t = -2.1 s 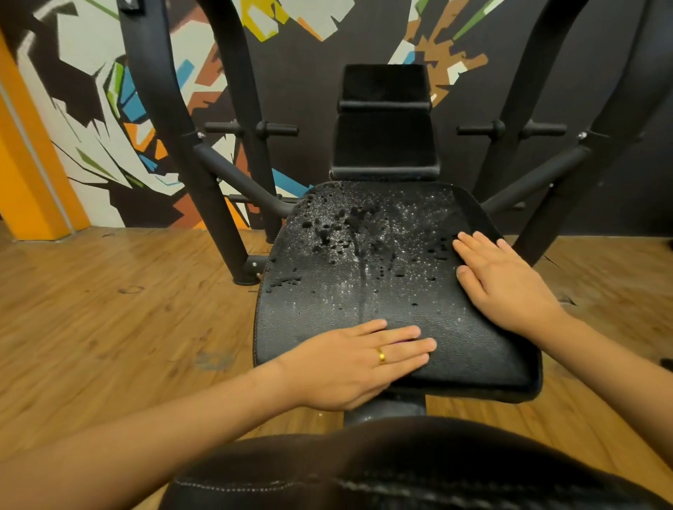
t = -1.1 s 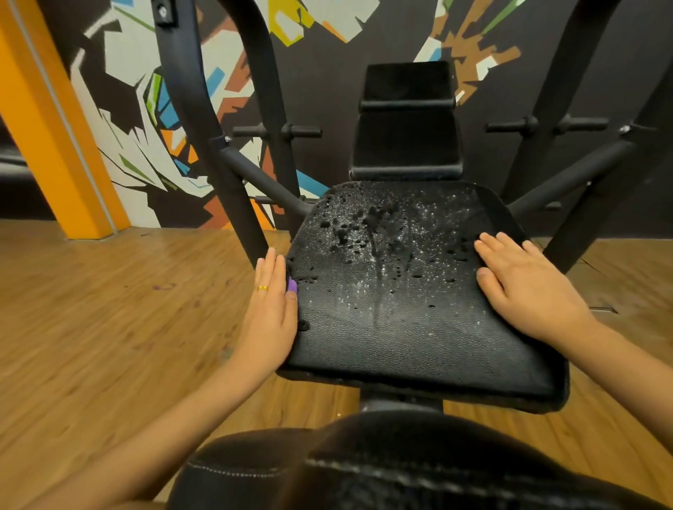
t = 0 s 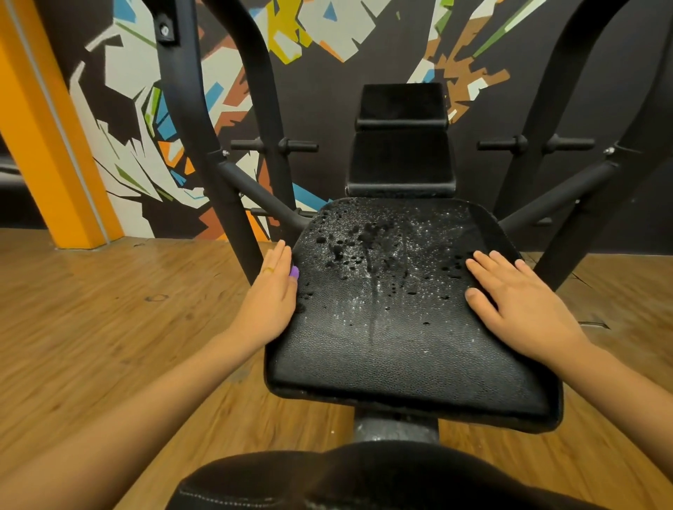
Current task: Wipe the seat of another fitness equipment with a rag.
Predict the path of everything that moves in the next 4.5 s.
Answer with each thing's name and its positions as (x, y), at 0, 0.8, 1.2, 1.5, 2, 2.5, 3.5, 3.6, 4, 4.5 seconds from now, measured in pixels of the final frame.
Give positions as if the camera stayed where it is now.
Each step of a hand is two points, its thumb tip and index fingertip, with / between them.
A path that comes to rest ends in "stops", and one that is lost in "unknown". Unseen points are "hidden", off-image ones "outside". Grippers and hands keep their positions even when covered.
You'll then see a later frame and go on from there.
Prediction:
purple and black rag: (293, 273) (293, 281) (306, 239) (305, 240) (310, 238) (308, 236) (324, 213) (314, 225) (288, 289) (276, 329)
left hand: (295, 269)/(287, 241) (295, 275)/(292, 245) (307, 238)/(305, 223) (307, 238)/(307, 221) (311, 235)/(312, 215) (311, 234)/(311, 213) (325, 212)/(329, 195) (316, 224)/(321, 205) (289, 292)/(289, 261) (281, 337)/(264, 293)

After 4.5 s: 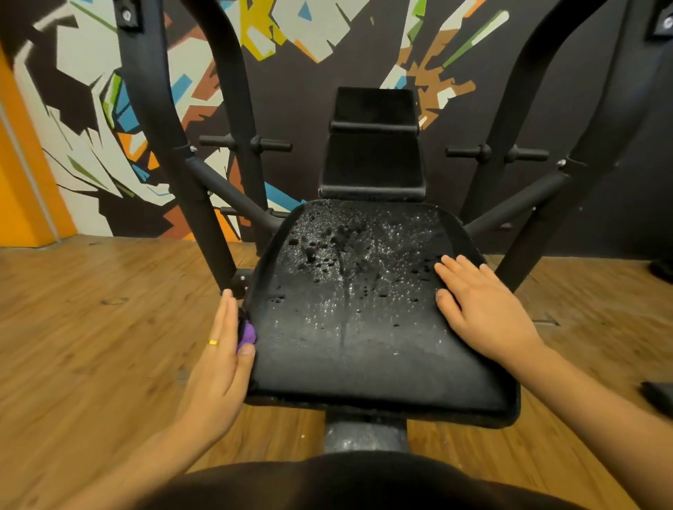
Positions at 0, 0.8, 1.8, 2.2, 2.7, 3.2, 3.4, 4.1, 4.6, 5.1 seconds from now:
purple and black rag: (246, 333) (299, 210) (311, 177) (303, 178) hidden hidden hidden hidden (296, 206) (295, 208)
left hand: (251, 342)/(234, 296) (299, 208)/(307, 194) (314, 199)/(358, 194) (310, 197)/(353, 190) (317, 198)/(355, 190) (336, 197)/(382, 193) (386, 202)/(433, 194) (300, 210)/(324, 190) (304, 204)/(298, 186) (298, 210)/(297, 194)

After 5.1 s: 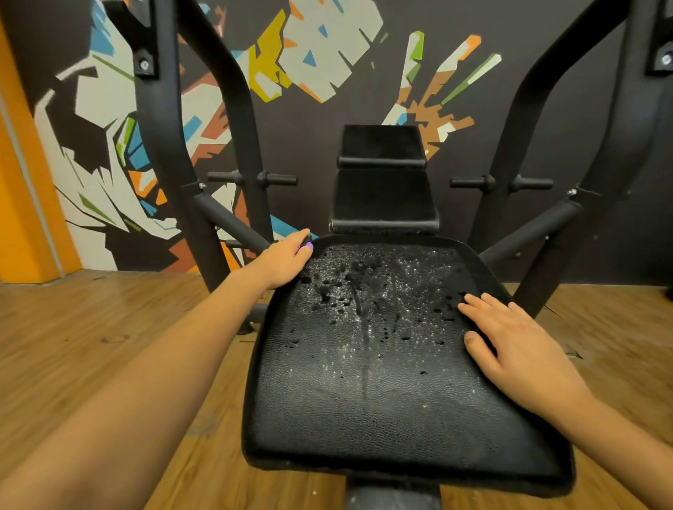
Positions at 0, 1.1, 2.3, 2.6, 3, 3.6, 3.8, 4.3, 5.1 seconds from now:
purple and black rag: (306, 244) (299, 286) (303, 262) (305, 263) (292, 312) (294, 327) (299, 307) (293, 351) (290, 396)
left hand: (310, 246)/(307, 230) (297, 284)/(299, 255) (302, 261)/(300, 243) (305, 262)/(305, 243) (291, 309)/(284, 276) (292, 323)/(284, 289) (296, 301)/(289, 271) (293, 351)/(289, 311) (365, 417)/(385, 370)

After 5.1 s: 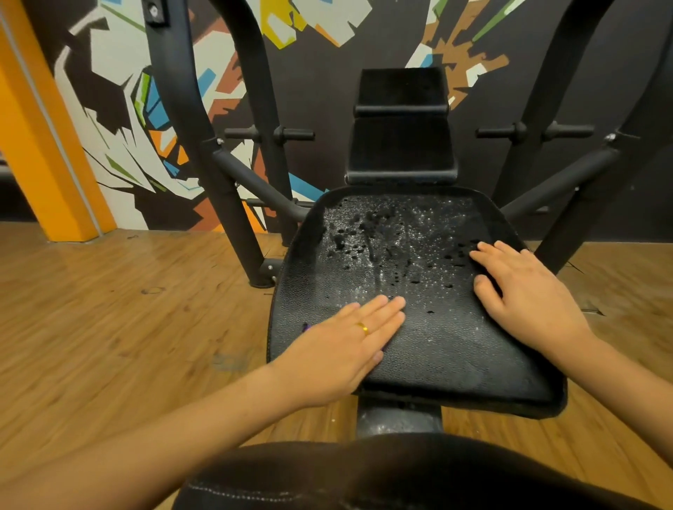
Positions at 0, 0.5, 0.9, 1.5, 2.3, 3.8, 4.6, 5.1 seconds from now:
purple and black rag: (307, 328) (369, 351) (419, 336) (374, 341) (419, 345) (494, 327) (484, 261) (482, 239)
left hand: (374, 347)/(394, 309) (396, 347)/(422, 314) (419, 357)/(424, 289) (332, 338)/(326, 298) (333, 337)/(327, 297) (334, 313)/(312, 275) stops
right hand: (478, 278)/(473, 252) (477, 277)/(472, 251) (478, 277)/(472, 253) (396, 374)/(366, 350) (444, 378)/(415, 343) (507, 349)/(510, 308) (492, 268)/(500, 242) (493, 248)/(498, 242)

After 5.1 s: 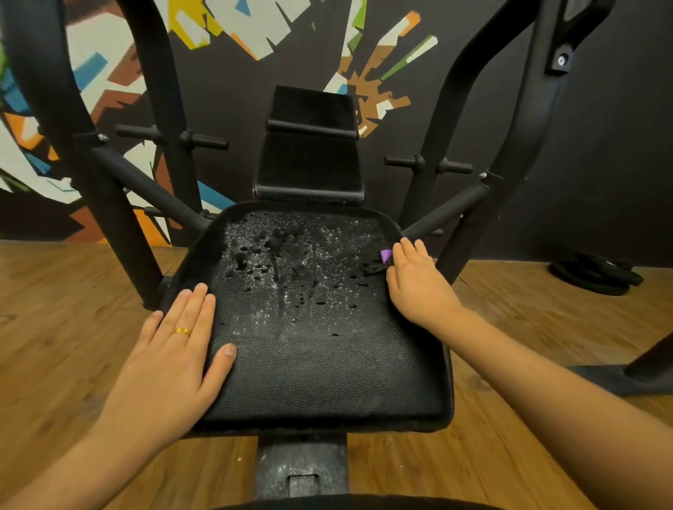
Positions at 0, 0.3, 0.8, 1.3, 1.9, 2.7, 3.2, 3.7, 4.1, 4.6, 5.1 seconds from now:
purple and black rag: (385, 259) (386, 272) (392, 257) (384, 244) (373, 218) (399, 296) (366, 343) (379, 349) (296, 342) (309, 345) (349, 370)
left hand: (230, 344)/(207, 299) (231, 344)/(207, 300) (231, 347)/(208, 304) (230, 346)/(208, 302) (230, 346)/(207, 302) (230, 345)/(208, 299) (229, 345)/(208, 298) (229, 344)/(208, 298) (229, 345)/(207, 299) (229, 344)/(212, 300) (337, 391)/(350, 332)
right hand: (394, 267)/(399, 262) (396, 283)/(400, 263) (387, 268)/(387, 241) (385, 248)/(387, 240) (377, 228)/(376, 222) (397, 325)/(398, 291) (367, 374)/(356, 336) (382, 383)/(364, 342) (304, 376)/(284, 335) (312, 380)/(291, 342) (371, 366)/(372, 294)

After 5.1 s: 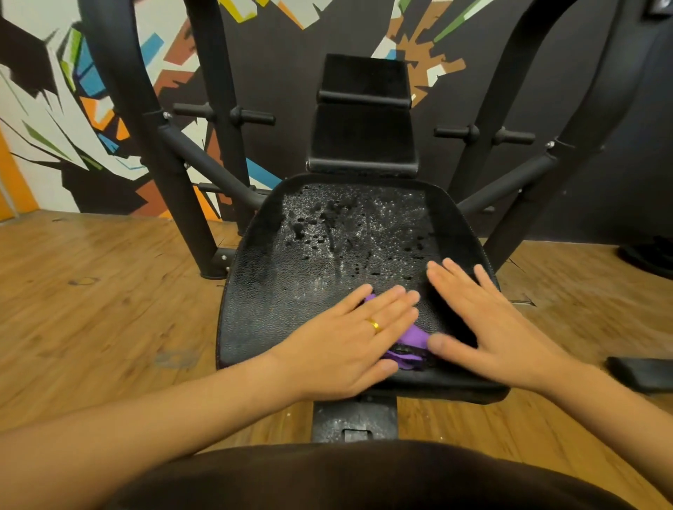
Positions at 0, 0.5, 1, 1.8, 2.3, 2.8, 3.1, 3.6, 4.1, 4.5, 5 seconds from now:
purple and black rag: (405, 339) (411, 334) (307, 301) (264, 282) (263, 288) (268, 287) (274, 246) (274, 253) (272, 237) (283, 218) (275, 242)
left hand: (393, 357)/(406, 303) (421, 368)/(441, 330) (316, 321)/(326, 284) (279, 295)/(278, 258) (273, 294)/(270, 262) (270, 284)/(265, 247) (274, 239)/(272, 209) (275, 245)/(277, 216) (272, 234)/(274, 205) (283, 211)/(284, 188) (273, 239)/(278, 211)
right hand: (428, 336)/(430, 267) (443, 276)/(434, 249) stops

